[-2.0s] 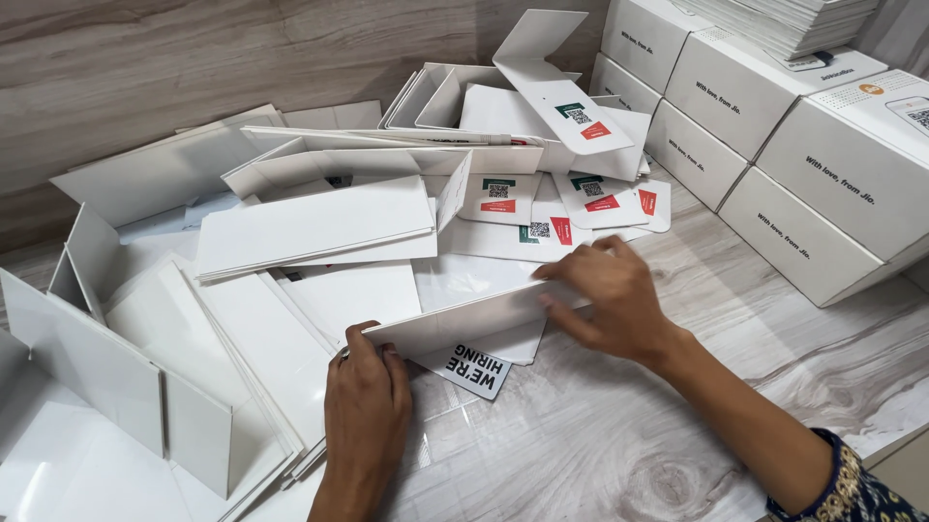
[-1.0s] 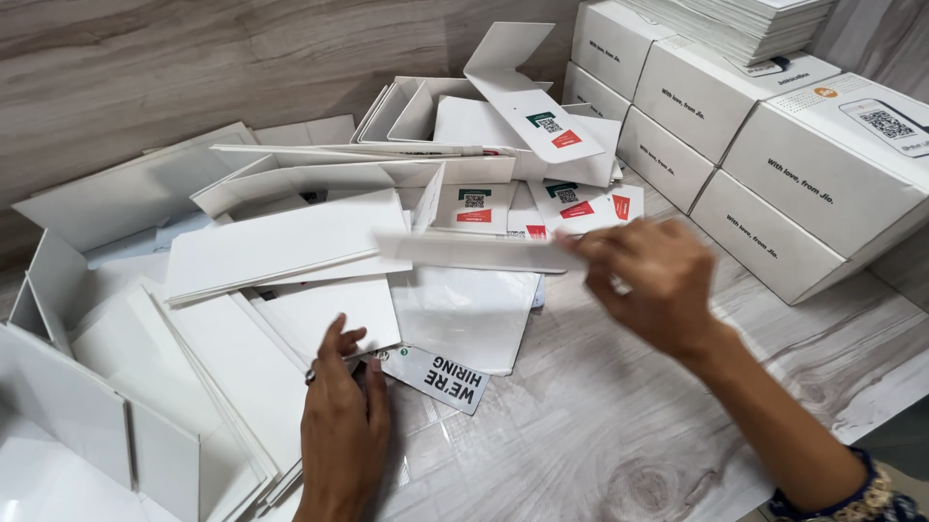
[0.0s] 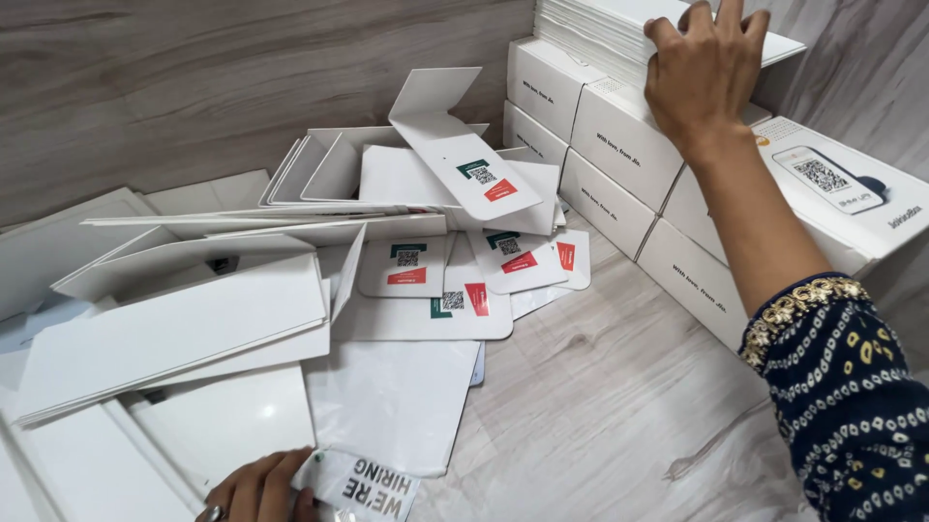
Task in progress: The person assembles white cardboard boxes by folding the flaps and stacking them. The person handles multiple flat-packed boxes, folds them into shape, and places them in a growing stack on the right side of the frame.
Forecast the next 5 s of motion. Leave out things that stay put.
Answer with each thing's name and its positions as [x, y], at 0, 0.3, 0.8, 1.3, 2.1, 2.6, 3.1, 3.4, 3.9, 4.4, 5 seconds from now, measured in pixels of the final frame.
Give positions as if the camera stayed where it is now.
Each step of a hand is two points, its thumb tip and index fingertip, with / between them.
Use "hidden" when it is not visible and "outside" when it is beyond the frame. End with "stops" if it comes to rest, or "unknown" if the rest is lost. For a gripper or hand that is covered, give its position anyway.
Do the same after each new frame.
white folded cardboard sheet: [675, 20] [661, 18] [650, 7] [591, 98] stops
white folded cardboard sheet: [90, 471] [90, 471] [90, 471] [90, 471] [90, 471] [142, 488] [169, 506] [173, 507] [234, 480] [278, 431] [295, 423]
left hand: [304, 487]/[301, 450] [308, 489]/[311, 460] [318, 488]/[315, 461] [269, 508]/[280, 467] [173, 520]/[133, 489] outside [164, 517]/[131, 489] outside/[131, 496] outside/[162, 504] [138, 504]/outside [134, 520]/[95, 487]
right hand: [675, 49]/[657, 35] [648, 43]/[636, 32] [649, 44]/[628, 17] [435, 324]/[419, 296] [236, 514]/[228, 456] [244, 512]/[239, 459] [294, 498]/[232, 475] [283, 507]/[223, 477] [276, 512]/[258, 451] [377, 429]/[374, 389] [384, 419]/[386, 388]

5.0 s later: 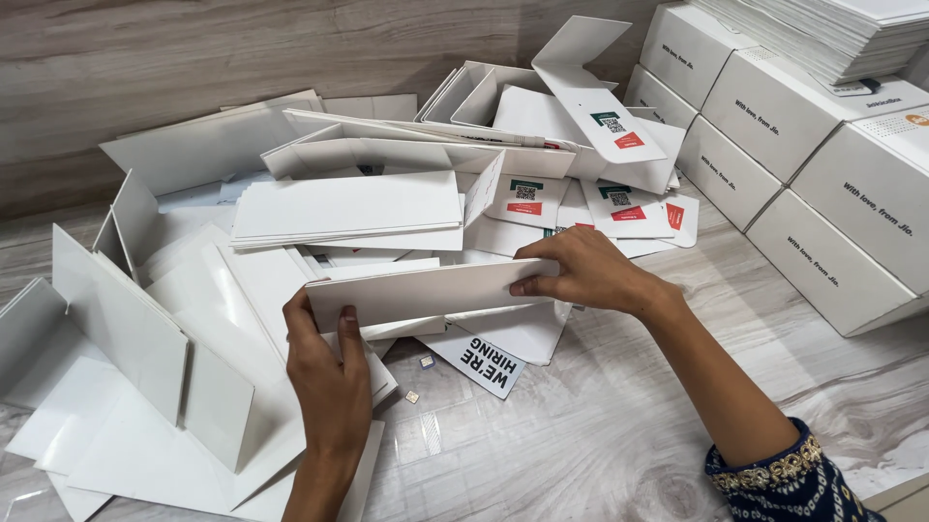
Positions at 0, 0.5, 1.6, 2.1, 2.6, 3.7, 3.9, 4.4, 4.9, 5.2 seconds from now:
white folded cardboard sheet: [433, 293] [428, 301] [429, 301] [564, 208] hidden [843, 4] [871, 0] stops
left hand: [347, 310]/[319, 282] [342, 312]/[314, 295] [345, 312]/[322, 299] [395, 317]/[386, 285] [419, 330]/[425, 309] [393, 346]/[391, 343] [397, 344]/[404, 336] [405, 342]/[410, 327] [440, 337]/[439, 306] [401, 329]/[399, 298]
right hand: [518, 295]/[518, 275] [530, 295]/[507, 272] [526, 299]/[484, 278] [668, 240]/[643, 208] unknown

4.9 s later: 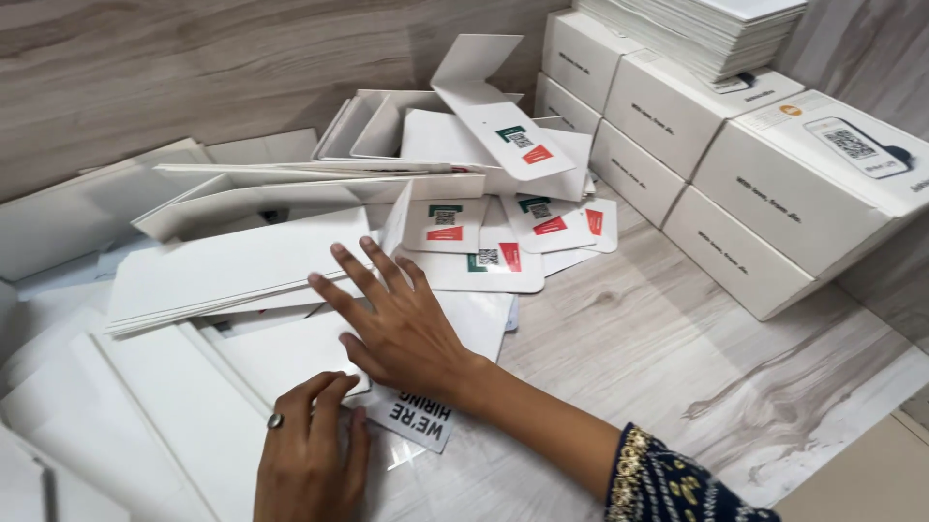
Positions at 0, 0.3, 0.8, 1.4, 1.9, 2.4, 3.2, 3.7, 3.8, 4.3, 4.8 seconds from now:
white folded cardboard sheet: [239, 268] [239, 268] [247, 266] [237, 279] [251, 343] [296, 365] [346, 376] [362, 372] stops
white folded cardboard sheet: hidden hidden hidden hidden hidden [297, 423] [308, 439] stops
left hand: [358, 410]/[351, 377] [310, 411]/[303, 377] [313, 406]/[305, 377] [307, 409]/[301, 378] [269, 402]/[235, 378] [257, 406]/[186, 391] [241, 394]/[158, 379] [261, 394]/[194, 365] [263, 392]/[193, 361] [271, 400]/[202, 366] [272, 393]/[218, 374]
right hand: [348, 339]/[318, 277] [332, 328]/[316, 268] [300, 308]/[310, 244] [301, 334]/[325, 259] [314, 419]/[338, 307] [357, 419]/[384, 342] [429, 386]/[428, 361] [501, 308]/[480, 353] [503, 308]/[479, 352] [499, 315]/[480, 353] [478, 350]/[468, 320]

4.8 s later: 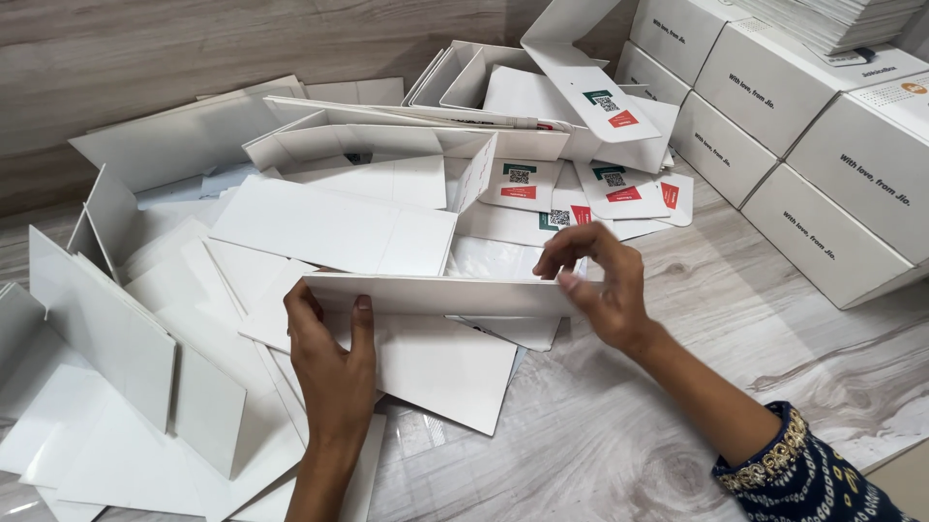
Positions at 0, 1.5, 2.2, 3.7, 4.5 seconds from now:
white folded cardboard sheet: [438, 296] [686, 80] outside hidden hidden
white folded cardboard sheet: [386, 355] [386, 355] [386, 355] [398, 340] [369, 322]
left hand: [365, 297]/[318, 276] [392, 319]/[358, 281] [369, 326]/[340, 296] [336, 305]/[305, 273] [289, 310]/[150, 305]
right hand: [561, 277]/[553, 249] [793, 128]/[780, 75] outside [477, 354]/[468, 295] [475, 404]/[439, 330]

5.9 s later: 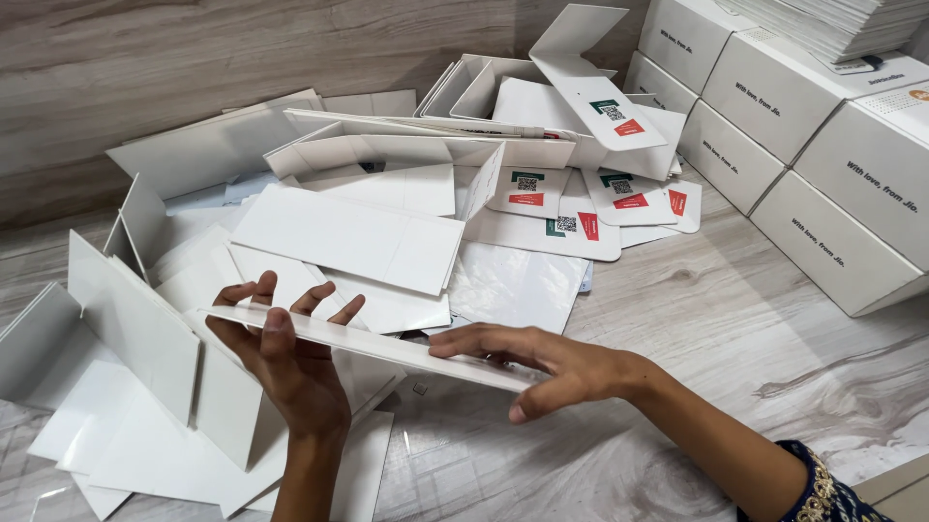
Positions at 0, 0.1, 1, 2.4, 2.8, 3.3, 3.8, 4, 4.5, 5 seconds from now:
white folded cardboard sheet: [370, 345] [372, 345] [723, 68] hidden hidden hidden hidden hidden hidden hidden
white folded cardboard sheet: [348, 238] [348, 238] [348, 238] [348, 238] [348, 238] [348, 267] [376, 286] [404, 266] [443, 272] [468, 275]
left hand: [283, 314]/[250, 286] [281, 316]/[247, 289] [394, 312]/[366, 280] [352, 321]/[351, 315] [374, 305]/[369, 287] [330, 309]/[330, 292] [344, 310]/[343, 296] [345, 310]/[344, 294] [368, 307]/[294, 268] [376, 309]/[350, 269]
right hand: [525, 429]/[441, 354] [530, 424]/[444, 354] [792, 164]/[800, 106] outside [607, 227]/[603, 222] [410, 353]/[438, 257] [450, 334]/[455, 260] [492, 291]/[478, 235] [570, 266]/[544, 252] [568, 265]/[557, 224]

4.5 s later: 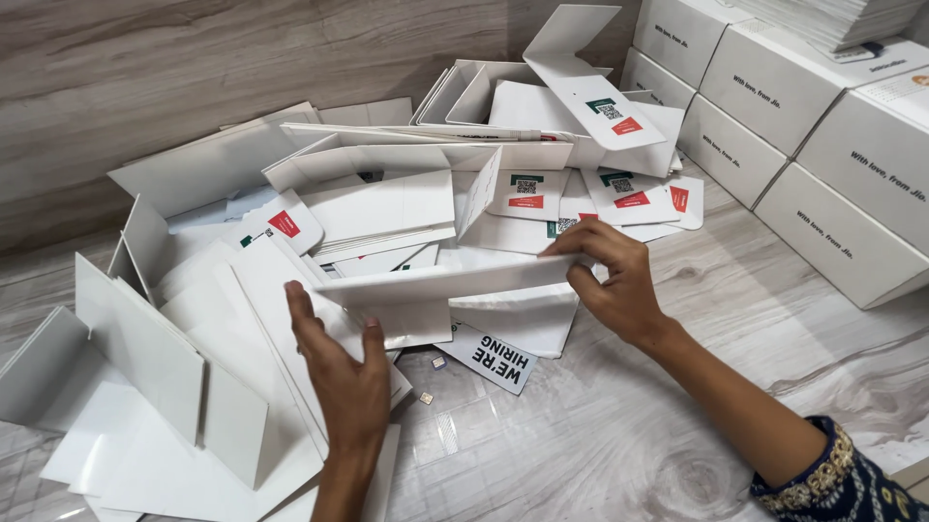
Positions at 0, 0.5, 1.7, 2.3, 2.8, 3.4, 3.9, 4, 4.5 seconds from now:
white folded cardboard sheet: [447, 280] [473, 281] [437, 301] [542, 241] outside outside outside outside hidden
left hand: [373, 319]/[296, 283] [380, 321]/[352, 282] [312, 316]/[315, 300] [342, 311]/[338, 290] [337, 320]/[334, 309] [315, 332]/[315, 328] [309, 324]/[309, 315] [319, 326]/[320, 314] [350, 318]/[354, 304]
right hand: [575, 270]/[549, 256] [573, 268]/[561, 227] [553, 295]/[535, 280] [662, 284]/[651, 271] outside outside outside outside [488, 322]/[456, 278]

